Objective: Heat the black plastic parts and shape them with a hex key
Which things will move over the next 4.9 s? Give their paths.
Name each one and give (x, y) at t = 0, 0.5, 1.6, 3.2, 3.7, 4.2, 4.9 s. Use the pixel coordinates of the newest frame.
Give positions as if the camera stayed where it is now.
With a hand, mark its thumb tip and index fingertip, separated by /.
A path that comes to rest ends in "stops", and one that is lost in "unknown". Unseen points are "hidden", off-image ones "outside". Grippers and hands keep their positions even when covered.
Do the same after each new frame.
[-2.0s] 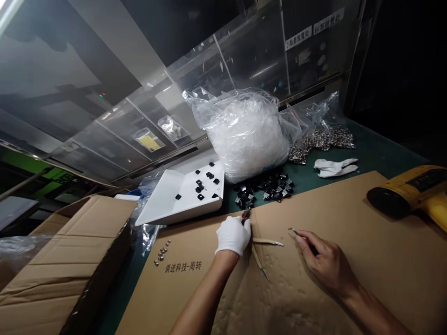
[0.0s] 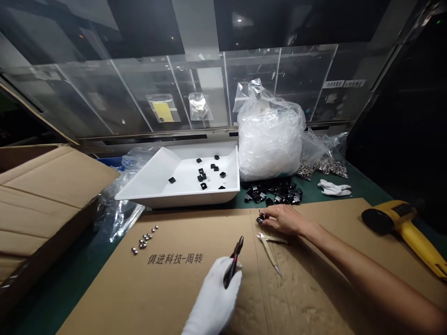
red and black pliers: (234, 258) (213, 274) (234, 264) (233, 280) (232, 267) (225, 247) (225, 247)
metal hex key: (264, 213) (244, 234) (250, 247) (324, 256) (324, 256) hidden hidden
black plastic part with metal insert: (261, 219) (245, 244) (249, 253) (240, 257) (234, 246) (228, 228) (226, 228)
yellow heat gun: (396, 217) (396, 217) (396, 217) (396, 217) (359, 230) (330, 240) (314, 250)
left hand: (239, 270)/(242, 268) (211, 289)/(214, 279) (235, 277)/(236, 269) (239, 291)/(235, 273) (227, 271)/(241, 273) (231, 252)/(231, 245) (230, 250)/(228, 242)
right hand: (264, 222)/(264, 218) (244, 251)/(244, 239) (258, 253)/(252, 257) unknown

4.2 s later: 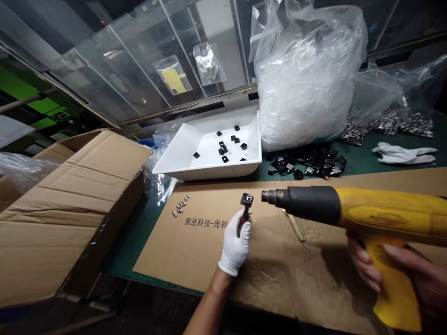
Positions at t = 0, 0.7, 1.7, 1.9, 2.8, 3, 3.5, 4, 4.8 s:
yellow heat gun: (374, 216) (349, 219) (346, 219) (346, 218) (347, 217) (348, 217) (348, 217) (349, 218) (353, 217)
right hand: (381, 250)/(358, 248) (356, 245)/(333, 239) (354, 243)/(332, 237) (354, 243)/(333, 237) (356, 243)/(333, 235) (356, 243)/(334, 235) (357, 243)/(334, 236) (357, 244)/(335, 236) (364, 244)/(335, 236)

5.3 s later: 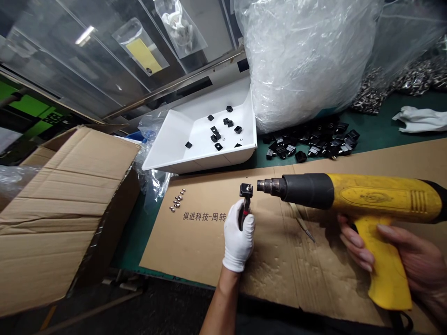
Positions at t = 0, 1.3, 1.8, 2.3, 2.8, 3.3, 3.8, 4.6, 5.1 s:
red and black pliers: (245, 208) hidden hidden (250, 220) (252, 220) (252, 221) (252, 222) (242, 230) (233, 235)
black plastic part with metal insert: (246, 190) hidden hidden (245, 200) (247, 201) (246, 201) (247, 201) (247, 209) (245, 224)
yellow heat gun: (365, 197) (360, 198) (361, 200) (360, 200) (361, 199) (361, 199) (362, 200) (364, 199) (362, 208)
right hand: (377, 231)/(343, 221) (378, 231)/(345, 226) (379, 236)/(346, 231) (376, 235)/(346, 229) (377, 235)/(345, 229) (377, 236)/(345, 230) (379, 237)/(345, 231) (384, 237)/(347, 231) (385, 244)/(358, 237)

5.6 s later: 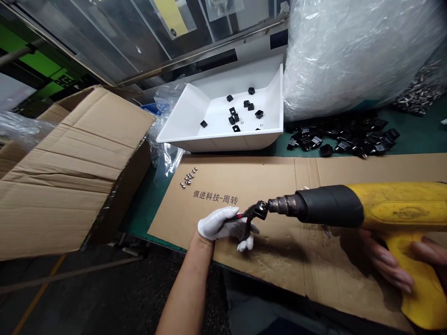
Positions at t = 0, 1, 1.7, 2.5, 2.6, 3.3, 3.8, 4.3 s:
red and black pliers: (247, 218) (248, 218) (248, 217) (248, 217) (248, 217) (247, 201) (262, 200) (266, 201)
black plastic part with metal insert: (261, 209) (262, 209) (262, 209) (262, 209) (262, 209) (246, 180) (259, 186) (264, 187)
yellow heat gun: (391, 209) (391, 209) (392, 206) (390, 206) (390, 207) (404, 194) (406, 199) (403, 200)
left hand: (237, 208)/(255, 235) (238, 208)/(256, 237) (239, 208)/(257, 236) (238, 208)/(257, 236) (239, 208)/(257, 236) (252, 209)/(252, 199) (272, 205)/(255, 197) (276, 205)/(257, 198)
right hand: (412, 243)/(372, 236) (414, 247)/(370, 236) (413, 246)/(371, 238) (413, 246)/(369, 237) (413, 246)/(371, 239) (417, 230)/(372, 218) (418, 237)/(374, 226) (417, 237)/(370, 226)

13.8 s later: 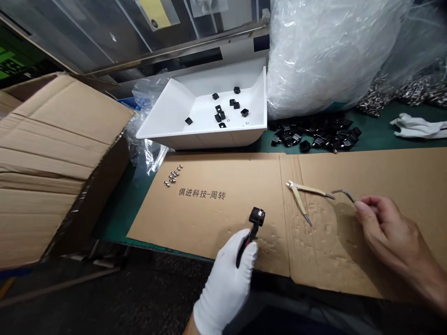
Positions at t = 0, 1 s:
metal hex key: (351, 198) (291, 219)
black plastic part with metal insert: (257, 216) (265, 221)
right hand: (360, 207)/(360, 206) (299, 228)/(288, 217)

